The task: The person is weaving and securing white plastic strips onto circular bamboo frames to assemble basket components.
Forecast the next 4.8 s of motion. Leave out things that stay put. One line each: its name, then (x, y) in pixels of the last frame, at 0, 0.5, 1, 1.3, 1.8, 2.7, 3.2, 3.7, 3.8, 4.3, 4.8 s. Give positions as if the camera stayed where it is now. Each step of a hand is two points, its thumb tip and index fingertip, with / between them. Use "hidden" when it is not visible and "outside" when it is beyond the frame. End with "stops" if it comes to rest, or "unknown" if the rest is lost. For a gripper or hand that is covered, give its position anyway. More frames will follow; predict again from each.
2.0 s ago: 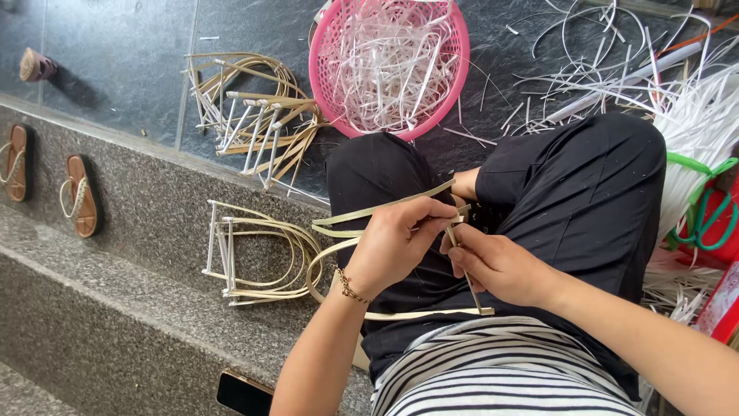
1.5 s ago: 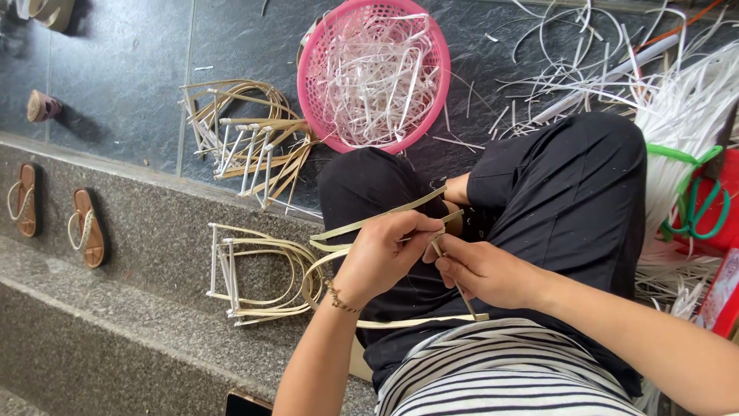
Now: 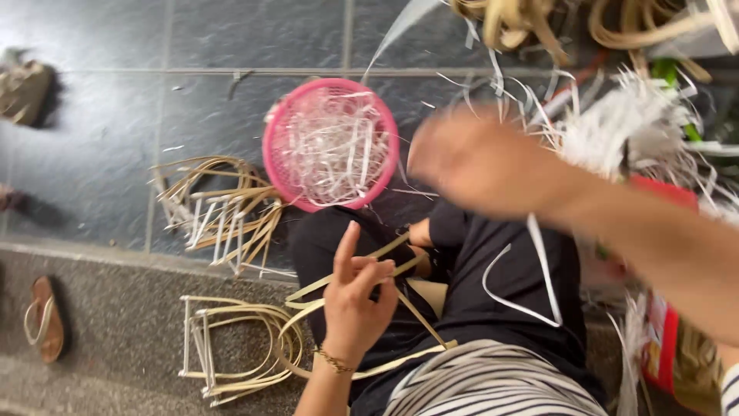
curved bamboo frame with crossbar: (387, 318) (345, 339) (349, 344) (352, 339) (345, 341) (343, 341) (348, 338) (355, 340) (354, 338) (348, 345) (341, 351)
white plastic strip: (543, 272) (431, 216) (455, 149) (468, 192) (432, 226) (397, 247) (415, 225) (361, 225) (375, 237) (430, 243) (409, 275)
left hand: (385, 276)/(389, 268) (390, 285)/(390, 278) (377, 273)/(374, 265) (391, 275)/(387, 264) (394, 282)/(389, 268) (394, 280)/(396, 271) (406, 280)/(398, 277) (394, 292)/(395, 282) (382, 288)/(389, 274) (396, 286)/(402, 273) (382, 296)/(388, 285)
right hand: (436, 201)/(431, 188) (468, 208)/(450, 199) (616, 177)/(601, 171) (454, 248)/(446, 239) (426, 288)/(409, 280) (426, 290)/(431, 292) (406, 270)/(408, 257) (396, 273)/(406, 278) (402, 274)/(412, 282) (407, 300)/(413, 294) (419, 319)/(421, 313)

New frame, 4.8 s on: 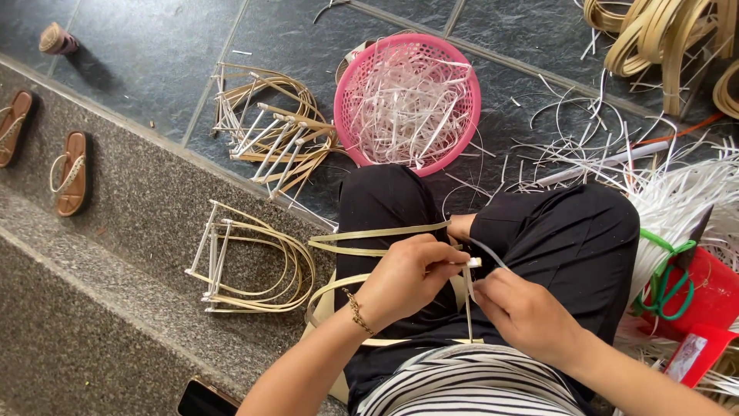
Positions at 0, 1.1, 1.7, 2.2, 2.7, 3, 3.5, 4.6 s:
curved bamboo frame with crossbar: (395, 303) (398, 305) (392, 303) (393, 305) (394, 299) (395, 294) (412, 295) (432, 273)
white plastic strip: (485, 257) (440, 271) (519, 225) (445, 217) (451, 246) (446, 256) (456, 223) (501, 254)
left hand: (456, 267)/(465, 258) (450, 256)/(451, 250) (435, 246)/(426, 241) (456, 274)/(446, 265) (444, 262)/(443, 254) (440, 257)/(440, 249) (448, 260)/(453, 255) (430, 232)/(420, 226)
right hand: (474, 302)/(477, 297) (450, 283)/(440, 275) (551, 253)/(534, 255) (446, 232)/(451, 245) (458, 308)/(451, 293) (455, 337)/(453, 317) (460, 221)/(452, 234) (432, 282)/(428, 263)

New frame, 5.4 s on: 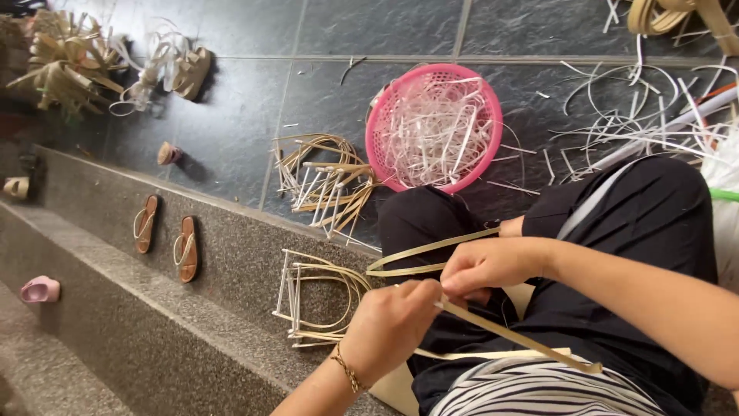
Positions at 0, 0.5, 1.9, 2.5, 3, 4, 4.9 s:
curved bamboo frame with crossbar: (468, 318) (454, 317) (454, 320) (440, 313) (440, 300) (437, 318) (439, 319)
white plastic strip: (543, 248) (615, 314) (557, 227) (459, 298) (432, 315) (472, 287) (466, 263)
left hand: (439, 304)/(432, 295) (427, 297)/(419, 295) (440, 298)/(441, 288) (433, 281)/(424, 287) (429, 277)/(411, 275) (440, 298)/(427, 296) (446, 303)/(433, 296)
right hand: (448, 282)/(454, 290) (444, 313)/(440, 326) (460, 262)/(451, 257) (472, 304)/(470, 313) (466, 316)/(440, 296) (485, 298)/(476, 304) (478, 265)/(471, 268)

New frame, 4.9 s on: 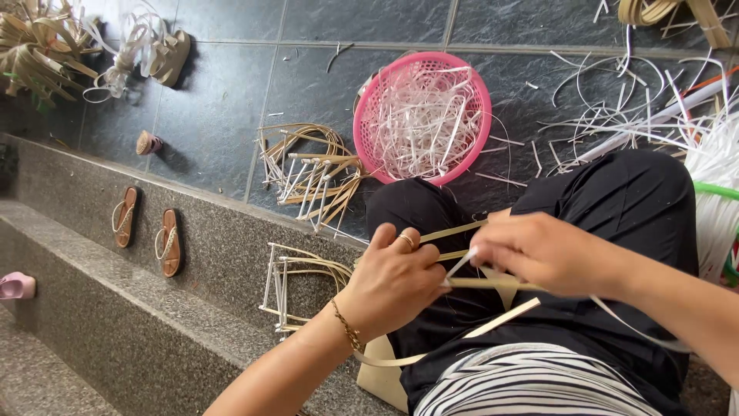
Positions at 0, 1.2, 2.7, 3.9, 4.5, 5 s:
curved bamboo frame with crossbar: (439, 312) (436, 305) (453, 320) (450, 320) (439, 314) (431, 309)
white plastic strip: (468, 257) (459, 307) (466, 286) (471, 307) (476, 265) (464, 300)
left hand: (447, 296)/(434, 290) (429, 272)/(421, 276) (459, 303)/(448, 303) (463, 300)/(456, 300) (458, 297)/(442, 296) (454, 287)/(441, 290)
right hand: (480, 259)/(472, 261) (477, 326)/(468, 332) (477, 282)/(472, 292) (482, 323)/(476, 329) (486, 274)/(490, 286) (486, 313)/(481, 315)

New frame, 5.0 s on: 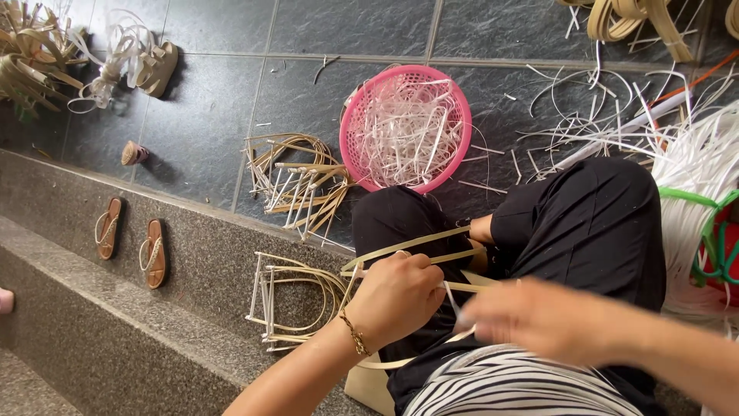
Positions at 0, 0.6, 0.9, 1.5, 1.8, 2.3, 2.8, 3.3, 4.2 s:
curved bamboo frame with crossbar: (421, 314) (425, 321) (422, 320) (418, 318) (418, 318) (413, 316) (408, 314) stops
white plastic strip: (454, 304) (457, 306) (459, 316) (461, 278) (454, 305) (460, 282) (460, 279) (453, 299) (458, 304)
left hand: (443, 292)/(431, 295) (452, 308)/(445, 306) (451, 303)/(442, 303) (453, 310)/(443, 309) (452, 308)/(445, 305) (454, 310)/(446, 307) (450, 303)/(438, 303) (447, 295)/(434, 297) (452, 301)/(446, 298)
right hand: (475, 317)/(471, 319) (468, 295)/(468, 308) (467, 345)/(464, 355) (472, 277)/(474, 287) (470, 316)/(469, 325) (468, 280)/(474, 290) (472, 287)/(471, 291) (477, 323)/(472, 326) (476, 331)/(466, 338)

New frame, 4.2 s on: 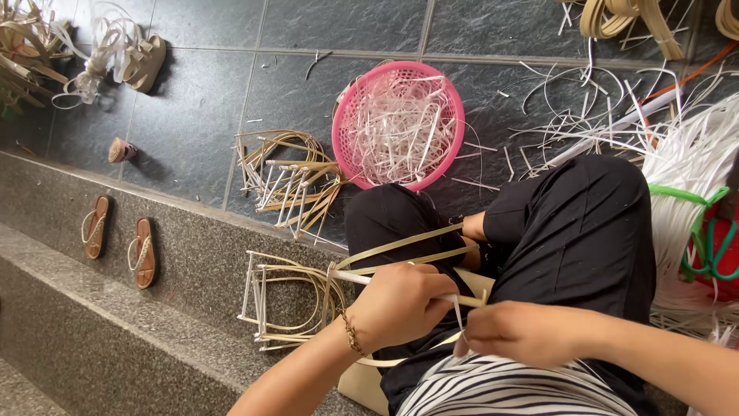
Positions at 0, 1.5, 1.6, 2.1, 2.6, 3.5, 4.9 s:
curved bamboo frame with crossbar: (402, 314) (392, 313) (392, 313) (391, 308) (371, 300) (391, 306) (388, 329)
white plastic strip: (455, 305) (459, 290) (455, 302) (456, 291) (391, 235) (388, 266) (440, 313)
left hand: (449, 303)/(443, 300) (454, 308)/(440, 305) (452, 304)/(442, 300) (455, 295)/(449, 292) (421, 241)/(422, 236) (442, 279)/(449, 270) (435, 293)/(439, 292)
right hand: (473, 332)/(463, 340) (474, 296)/(471, 303) (475, 338)/(469, 349) (477, 317)/(477, 319) (497, 293)/(505, 289) (452, 289)/(444, 291) (448, 270)/(438, 270)

